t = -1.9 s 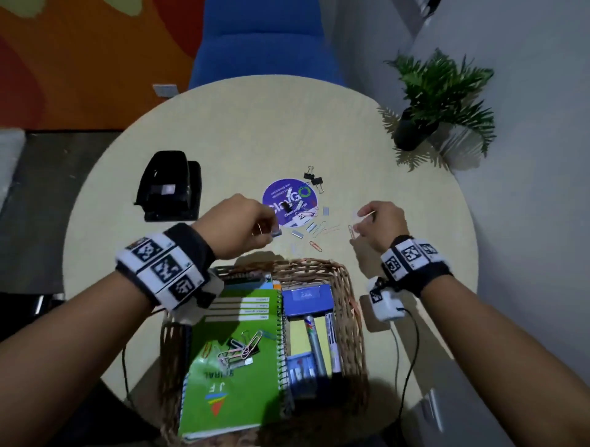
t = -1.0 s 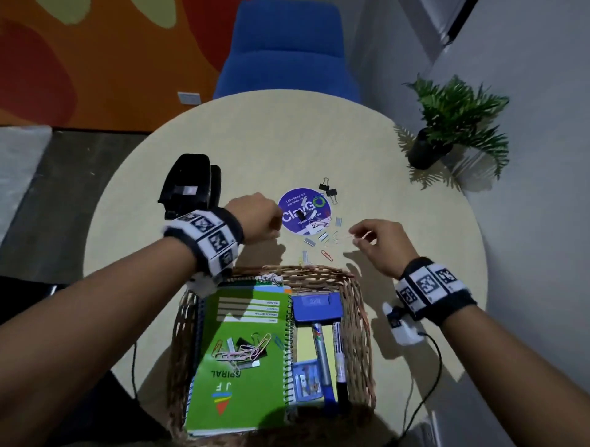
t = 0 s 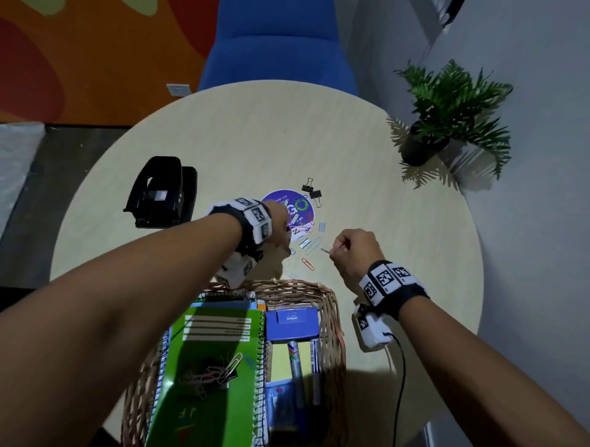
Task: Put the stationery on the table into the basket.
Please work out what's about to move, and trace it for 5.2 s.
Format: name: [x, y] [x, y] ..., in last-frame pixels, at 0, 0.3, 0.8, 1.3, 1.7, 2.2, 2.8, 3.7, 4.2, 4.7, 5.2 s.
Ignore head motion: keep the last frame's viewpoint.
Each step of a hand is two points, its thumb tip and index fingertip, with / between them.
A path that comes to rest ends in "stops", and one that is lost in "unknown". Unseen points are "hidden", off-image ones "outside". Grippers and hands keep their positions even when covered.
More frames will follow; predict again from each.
red paper clip: [308, 265] [308, 265] [308, 265] [308, 265] [305, 263] [315, 247] hidden hidden hidden hidden hidden
light-coloured paper clip: hidden hidden hidden hidden hidden hidden hidden [296, 273] [327, 267] [242, 316] hidden
left hand: [286, 240]/[275, 239] [244, 271]/[233, 268] [194, 312]/[192, 308] [277, 230]/[271, 229] [294, 246]/[292, 245] [256, 246]/[257, 242] [182, 292]/[190, 291] [276, 274]/[275, 262] [271, 237]/[264, 239] [188, 331]/[204, 330] [218, 249]/[222, 240]
right hand: [335, 250]/[335, 253] [330, 260]/[333, 255] [213, 352]/[207, 348] [326, 261]/[327, 260] [308, 262]/[313, 266] [325, 247]/[319, 252] [224, 340]/[220, 331] [298, 278]/[303, 269] [341, 260]/[337, 265] [249, 313]/[243, 314] [307, 254]/[302, 244]

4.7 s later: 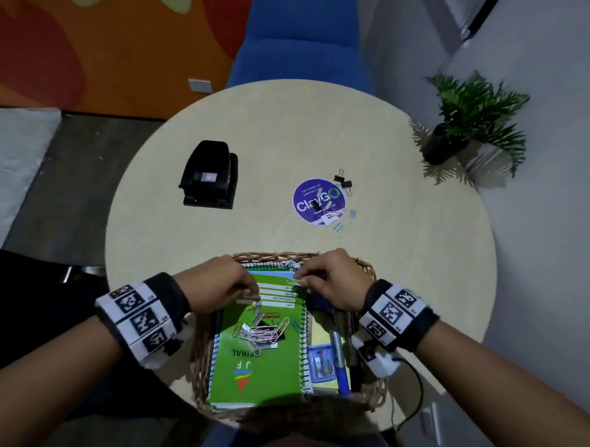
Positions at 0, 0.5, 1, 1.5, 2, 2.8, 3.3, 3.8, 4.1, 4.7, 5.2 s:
black binder clip: [339, 178] [339, 178] [339, 178] [339, 178] [339, 178] [339, 178] [339, 178] [312, 167] [273, 239] [257, 320] hidden
small black binder clip: [315, 206] [315, 206] [321, 202] [298, 189] hidden hidden hidden hidden hidden hidden hidden
silver paper clip: hidden hidden hidden hidden hidden hidden [345, 230] [362, 235] [363, 238] hidden hidden
short strip of staples: [353, 214] [353, 214] [362, 212] [372, 210] [311, 277] hidden hidden hidden hidden hidden hidden
left hand: [248, 291]/[259, 292] [274, 221]/[275, 215] [320, 207]/[321, 198] [302, 198]/[303, 192] [266, 329]/[275, 311] [327, 173]/[331, 166] [334, 180]/[338, 178] [304, 166]/[311, 169] [268, 241]/[283, 237] [247, 257]/[261, 244] [316, 194]/[307, 191]
right hand: [303, 278]/[296, 279] [351, 231]/[344, 222] [348, 214]/[352, 210] [373, 210]/[366, 210] [311, 282]/[295, 274] [358, 222]/[355, 215] [349, 226]/[347, 224] [375, 232]/[370, 233] [374, 240]/[364, 239] [323, 263]/[312, 257] [357, 198]/[347, 182]

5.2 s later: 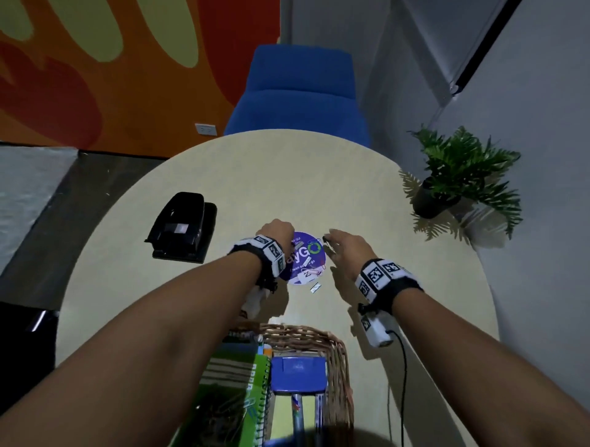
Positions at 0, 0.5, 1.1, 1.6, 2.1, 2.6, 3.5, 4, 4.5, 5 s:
black binder clip: [326, 240] [330, 251] [330, 270] [213, 396] hidden hidden hidden hidden hidden hidden
silver strip of staples: [315, 288] [315, 288] [315, 288] [315, 288] [315, 288] [315, 288] [315, 288] [315, 288] [314, 288] [328, 292]
left hand: [291, 249]/[283, 246] [292, 248]/[289, 245] [237, 326]/[245, 329] [215, 281]/[225, 278] [293, 255]/[305, 239] [304, 244]/[301, 240] [203, 361]/[194, 381] [268, 261]/[279, 258] [306, 262]/[309, 251] [296, 256]/[299, 251]
right hand: [336, 255]/[326, 237] [341, 258]/[331, 254] [323, 274]/[314, 270] [233, 367]/[225, 343] [330, 275]/[322, 270] [347, 278]/[334, 276] [282, 341]/[262, 346] [290, 304]/[275, 303] [324, 289]/[314, 287] [335, 291]/[330, 296]

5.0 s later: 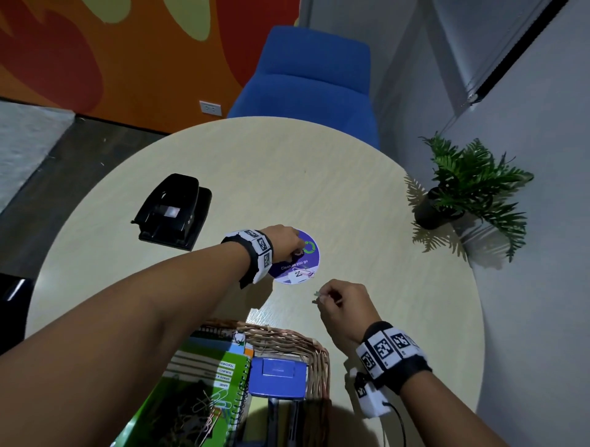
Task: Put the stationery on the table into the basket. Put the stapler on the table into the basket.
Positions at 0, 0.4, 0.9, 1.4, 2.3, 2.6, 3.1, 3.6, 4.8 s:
wicker basket: [229, 394] [229, 394] [229, 394] [229, 394] [229, 394] [229, 394] [197, 441] outside [217, 433]
black hole punch: [172, 212] [172, 212] [172, 212] [172, 212] [172, 212] [175, 212] [222, 210] [287, 400] [429, 335]
silver strip of staples: [317, 297] [211, 368] hidden hidden hidden hidden hidden hidden hidden
left hand: [289, 255]/[292, 250] [232, 248]/[230, 249] [151, 413]/[165, 406] outside/[139, 412] [127, 209]/[117, 209] [169, 211]/[157, 213] [190, 219]/[175, 215] outside/[233, 433] [103, 380]/[113, 372]
right hand: [325, 297]/[319, 302] [221, 364]/[211, 359] [296, 284]/[294, 269] [293, 279]/[300, 265] [169, 378]/[164, 372] [246, 394]/[236, 387] [300, 386]/[299, 367] [308, 435]/[294, 419] [335, 404]/[330, 390]

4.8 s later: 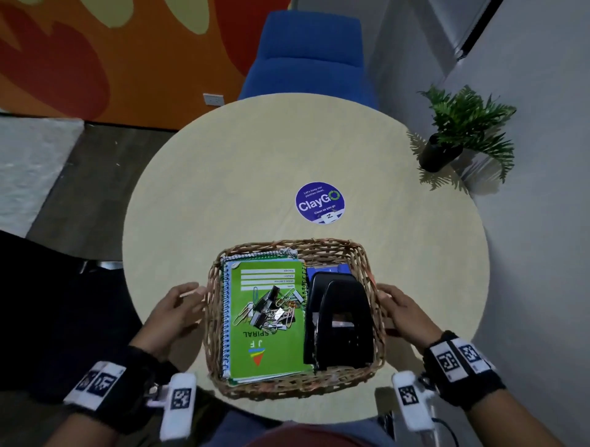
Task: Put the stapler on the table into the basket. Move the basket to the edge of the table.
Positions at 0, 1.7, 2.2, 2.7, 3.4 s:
wicker basket: [294, 318] [459, 235] [440, 236] [446, 226] [447, 225]
left hand: [205, 289]/[206, 289] [427, 161]/[426, 159] [428, 161]/[416, 165] [416, 152]/[394, 144] [411, 201]/[408, 183]
right hand: [378, 291]/[371, 288] [460, 271]/[475, 255] unknown

